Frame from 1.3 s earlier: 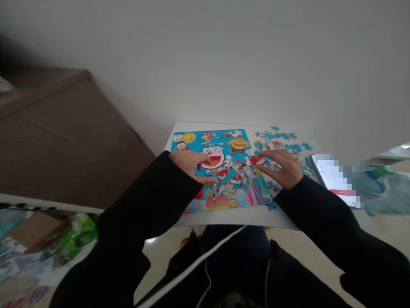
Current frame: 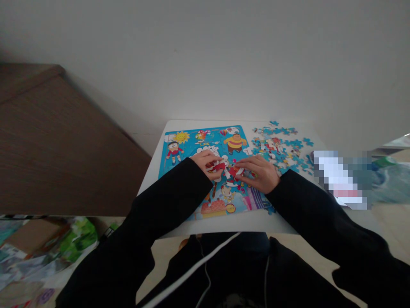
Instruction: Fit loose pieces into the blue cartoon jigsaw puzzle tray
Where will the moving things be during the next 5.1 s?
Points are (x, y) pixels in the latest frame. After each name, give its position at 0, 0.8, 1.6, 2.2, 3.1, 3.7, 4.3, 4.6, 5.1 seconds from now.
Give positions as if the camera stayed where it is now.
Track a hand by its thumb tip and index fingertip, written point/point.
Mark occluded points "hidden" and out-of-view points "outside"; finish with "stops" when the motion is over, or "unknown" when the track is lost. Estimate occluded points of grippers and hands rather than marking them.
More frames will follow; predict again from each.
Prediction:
red jigsaw piece: (218, 167) (222, 166) (225, 166) (226, 166) (228, 166) (226, 167) (227, 165) (228, 166) (230, 167)
left hand: (222, 170)/(223, 160) (221, 168)/(221, 163) (228, 176)/(221, 163) (230, 174)/(225, 163) (230, 172)/(229, 163) (229, 174)/(227, 163) (231, 170)/(229, 162) (230, 173)/(231, 162) (231, 174)/(233, 162)
right hand: (237, 176)/(234, 168) (241, 169)/(239, 164) (236, 173)/(235, 166) (232, 175)/(234, 179) (230, 177)/(234, 180) (232, 179)/(233, 173) (234, 172)/(235, 175) stops

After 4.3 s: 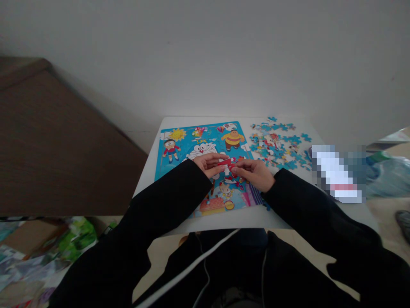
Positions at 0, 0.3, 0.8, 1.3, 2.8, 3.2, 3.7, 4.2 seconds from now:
red and white jigsaw piece: (231, 169) (231, 170) (231, 171) (238, 161) (237, 166) (253, 151) (238, 158) (236, 162)
left hand: (229, 167)/(227, 159) (228, 170)/(228, 159) (229, 172)/(231, 159) (225, 163)/(222, 154) (208, 185)/(205, 175) (194, 184)/(198, 177) (214, 189)/(219, 172) (227, 182)/(227, 158)
right hand: (232, 169)/(233, 172) (231, 171)/(232, 173) (230, 172)/(234, 173) (238, 160)/(238, 162) (238, 169)/(234, 169) (253, 151)/(249, 151) (243, 164)/(235, 158) (237, 175)/(234, 168)

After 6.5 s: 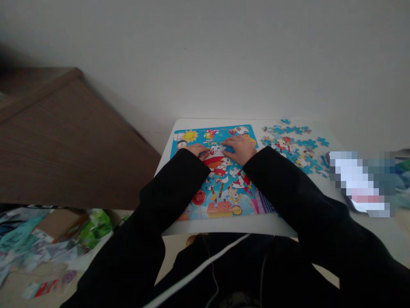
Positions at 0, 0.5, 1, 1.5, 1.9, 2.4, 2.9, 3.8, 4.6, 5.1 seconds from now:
left hand: (210, 152)/(210, 150) (209, 152)/(210, 151) (210, 152)/(210, 151) (208, 153)/(210, 151) (208, 154)/(210, 151) (207, 154)/(209, 151) (205, 152)/(206, 150) (208, 154)/(207, 151) (215, 162)/(216, 149) (215, 162)/(216, 149)
right hand: (223, 151)/(220, 145) (220, 153)/(220, 145) (220, 155)/(220, 149) (219, 158)/(218, 152) (220, 159)/(219, 153) (220, 159)/(220, 151) (220, 159)/(221, 152) (287, 162)/(291, 137) (263, 152)/(263, 136) (266, 147)/(268, 139)

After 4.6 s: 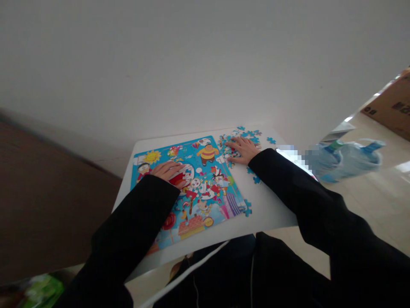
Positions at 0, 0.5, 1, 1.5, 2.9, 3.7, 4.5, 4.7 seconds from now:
left hand: (184, 179)/(183, 166) (184, 179)/(183, 166) (184, 180)/(183, 167) (185, 180)/(184, 168) (187, 190)/(187, 169) (173, 260)/(173, 218) (158, 246)/(164, 221) (158, 250)/(158, 226)
right hand: (228, 160)/(225, 144) (229, 154)/(231, 146) (234, 151)/(234, 145) (226, 152)/(221, 137) (223, 158)/(218, 139) (202, 219)/(186, 208) (219, 188)/(211, 171) (223, 202)/(211, 180)

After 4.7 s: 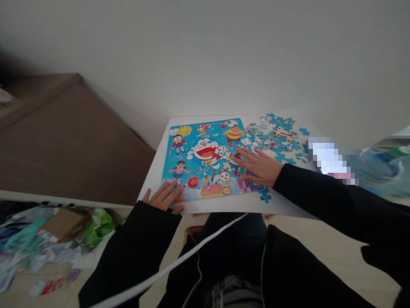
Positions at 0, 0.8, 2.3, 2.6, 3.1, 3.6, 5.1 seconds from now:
blue jigsaw piece: (265, 195) (266, 195) (208, 188) (232, 185) (223, 187) (213, 188) (197, 188)
left hand: (179, 203)/(181, 187) (172, 210)/(170, 194) (198, 205)/(186, 187) (202, 210)/(191, 190) (210, 215)/(199, 194) (212, 216)/(203, 196) (201, 210)/(195, 195)
right hand: (239, 178)/(231, 158) (265, 211)/(260, 201) (209, 190)/(201, 188) (234, 189)/(226, 187) (220, 193)/(210, 188) (218, 189)/(208, 185) (199, 188)/(194, 185)

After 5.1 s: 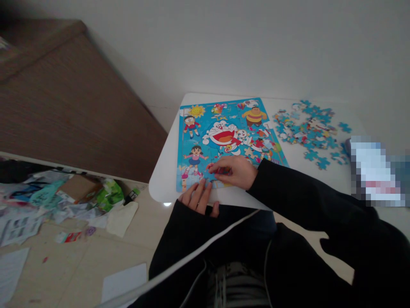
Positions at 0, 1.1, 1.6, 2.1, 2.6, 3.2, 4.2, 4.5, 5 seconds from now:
blue jigsaw piece: (210, 175) (263, 155) (261, 161) (259, 161) (240, 153) hidden hidden hidden hidden
left hand: (215, 200)/(210, 184) (262, 161)/(263, 151) (262, 167)/(262, 160) (261, 162)/(260, 156) (246, 152)/(244, 148) (247, 172)/(249, 162) (264, 156)/(268, 140) (279, 145)/(283, 131) (250, 163)/(251, 139)
right hand: (215, 176)/(209, 173) (264, 159)/(264, 155) (264, 160)/(262, 156) (326, 125)/(320, 120) (325, 135)/(324, 124) (351, 122)/(347, 117) (314, 121)/(310, 119) (297, 132)/(294, 124) (300, 134)/(295, 127)

